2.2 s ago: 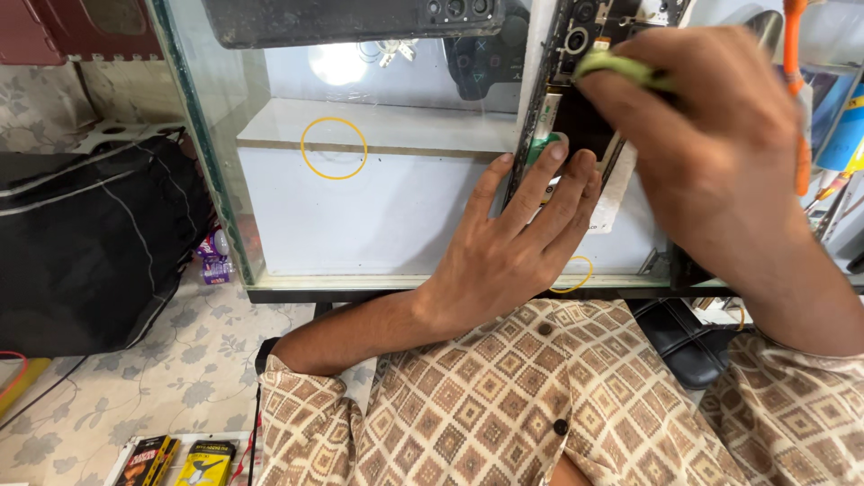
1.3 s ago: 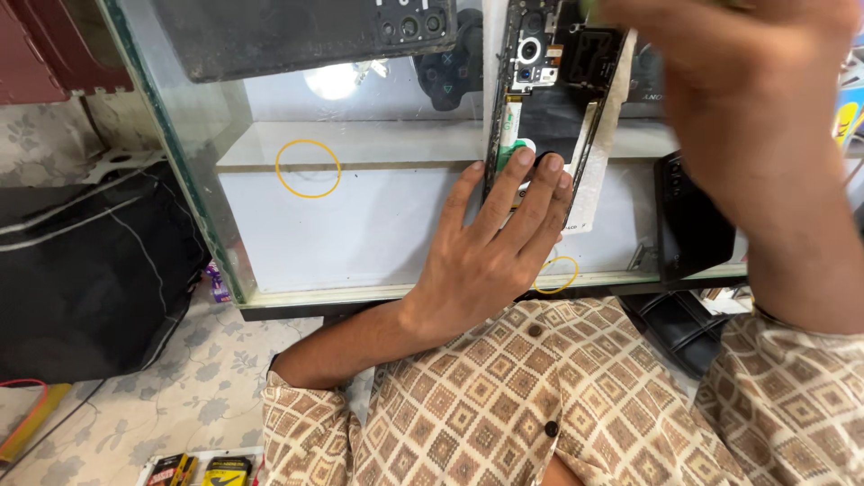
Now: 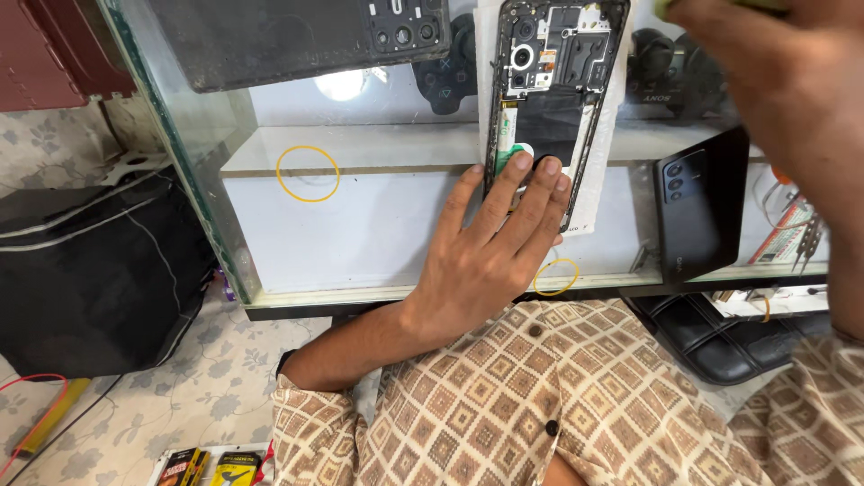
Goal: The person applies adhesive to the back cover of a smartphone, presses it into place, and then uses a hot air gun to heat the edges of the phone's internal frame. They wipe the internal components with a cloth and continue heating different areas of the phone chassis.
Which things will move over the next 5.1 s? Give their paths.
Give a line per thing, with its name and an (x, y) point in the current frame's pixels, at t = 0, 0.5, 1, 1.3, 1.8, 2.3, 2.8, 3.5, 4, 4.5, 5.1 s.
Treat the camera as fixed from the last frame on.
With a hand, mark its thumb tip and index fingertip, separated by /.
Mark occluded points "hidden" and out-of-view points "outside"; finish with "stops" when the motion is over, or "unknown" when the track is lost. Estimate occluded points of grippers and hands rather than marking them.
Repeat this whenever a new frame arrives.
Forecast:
green cleaning cloth: (702, 5) (646, 44) (646, 58) (652, 23) (656, 43) (670, 23) (672, 19) (652, 89) (685, 11) (644, 120) (653, 144)
opened smartphone with exposed internals: (547, 111) (548, 124) (552, 123) (554, 129) (564, 140) (567, 144) (572, 142) (573, 145) (569, 149) stops
left hand: (549, 229)/(560, 184) (559, 240)/(563, 189) (561, 242)/(565, 189) (564, 241)/(568, 192) (572, 246)/(578, 195) (575, 247)/(582, 196) (579, 245)/(586, 192) (583, 248)/(590, 193) (579, 247)/(587, 198) stops
right hand: (681, 48)/(655, 32) (651, 92)/(638, 71) (642, 93)/(632, 73) (646, 56)/(641, 43) (642, 71)/(648, 51) (651, 59)/(658, 33) (658, 56)/(667, 26) (638, 124)/(643, 93) (664, 27)/(672, 8) (637, 152)/(633, 127) (638, 166)/(646, 149)

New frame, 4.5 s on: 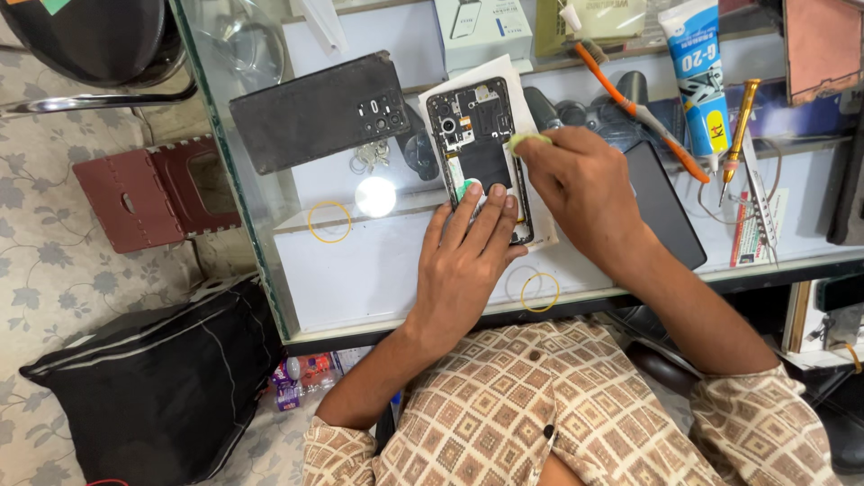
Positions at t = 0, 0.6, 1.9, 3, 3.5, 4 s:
green cleaning cloth: (528, 139) (538, 152) (570, 241) (404, 205) (423, 200) (475, 278)
opened smartphone with exposed internals: (479, 163) (478, 165) (484, 169) (465, 189) (459, 187) (451, 190)
left hand: (524, 250)/(510, 204) (522, 254)/(511, 205) (522, 256)/(511, 207) (384, 215)/(378, 177) (430, 238)/(431, 206) (445, 315)/(471, 282)
right hand: (534, 163)/(521, 144) (536, 171)/(532, 155) (562, 256)/(558, 242) (489, 252)/(485, 220) (467, 240)/(462, 206) (483, 271)/(475, 231)

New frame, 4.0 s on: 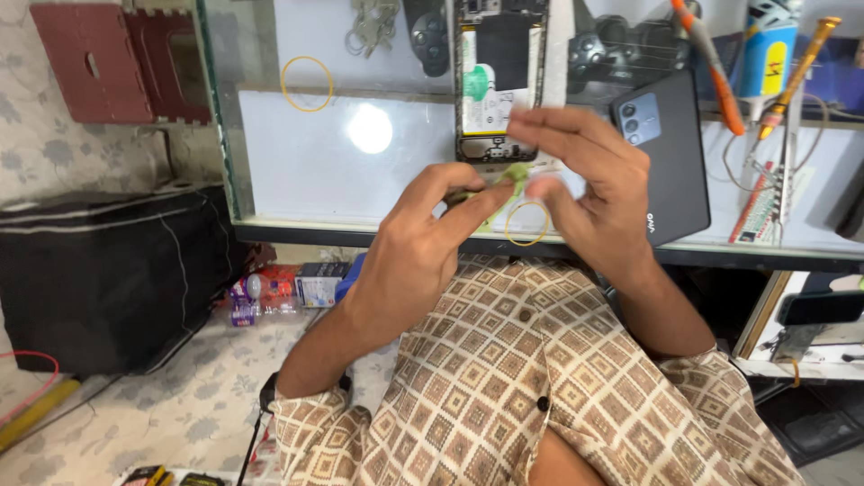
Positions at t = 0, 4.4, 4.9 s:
green cleaning cloth: (505, 184) outside (659, 210)
right hand: (514, 180)/(516, 127) outside (654, 172)/(653, 146)

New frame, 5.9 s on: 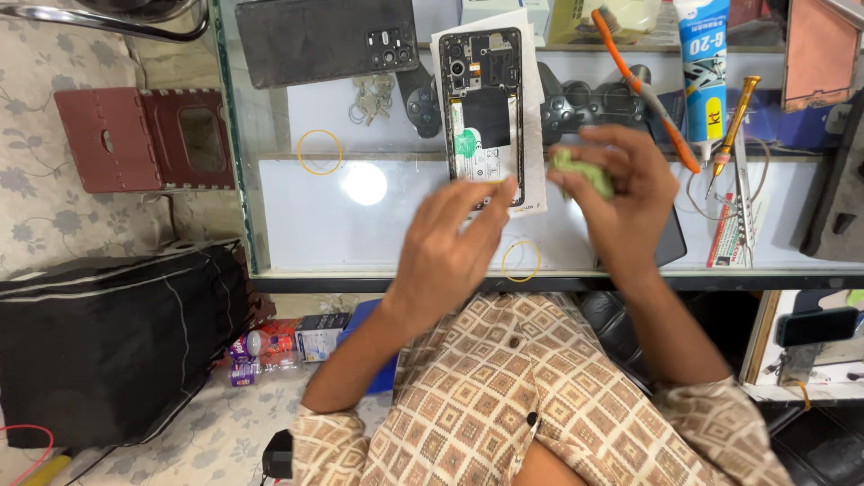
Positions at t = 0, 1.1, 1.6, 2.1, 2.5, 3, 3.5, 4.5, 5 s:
green cleaning cloth: (582, 171) (549, 167) (547, 130) (551, 183) (546, 191) (544, 140) (544, 164) (550, 74) hidden
opened smartphone with exposed internals: (482, 117) (472, 78) (471, 81) (465, 84) (465, 83) (468, 85) (464, 82) (470, 84) (472, 77)
left hand: (507, 224)/(515, 180) (502, 193)/(504, 148) (500, 193)/(503, 150) (502, 189)/(503, 147) (501, 189)/(502, 146) (501, 193)/(502, 151) (502, 189)/(502, 149) (503, 188)/(504, 147) (508, 198)/(505, 151)
right hand: (559, 178)/(578, 155) (518, 134)/(529, 132) (522, 128)/(535, 134) (522, 155)/(533, 157) (518, 157)/(531, 161) (515, 127)/(534, 140) (518, 133)/(532, 139) (523, 67)/(542, 83) (522, 32)/(538, 50)

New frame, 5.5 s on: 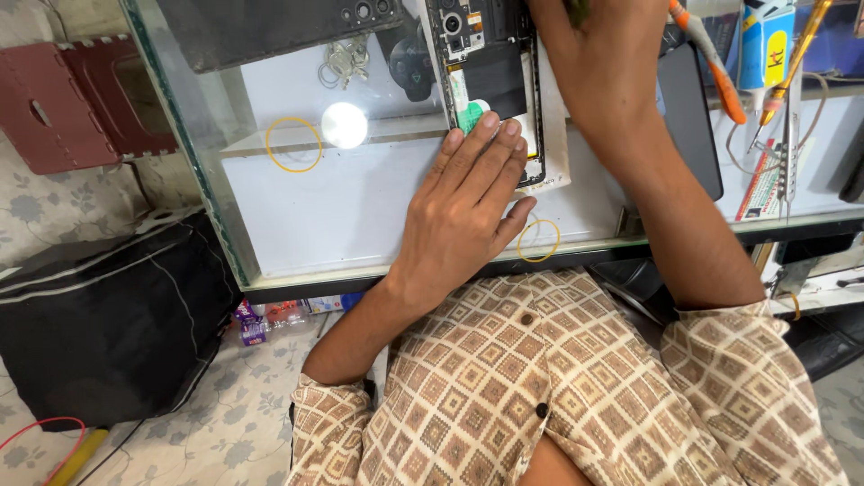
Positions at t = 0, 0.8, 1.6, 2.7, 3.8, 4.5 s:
green cleaning cloth: hidden (670, 55) (552, 38) (616, 17) (545, 142) (545, 124)
opened smartphone with exposed internals: (487, 81) (498, 114) (491, 111) (460, 113) (410, 126) (422, 117)
left hand: (527, 197)/(522, 149) (506, 204)/(502, 162) (480, 202)/(486, 168) (455, 182)/(469, 144) (434, 183)/(432, 131) (447, 158)/(445, 122)

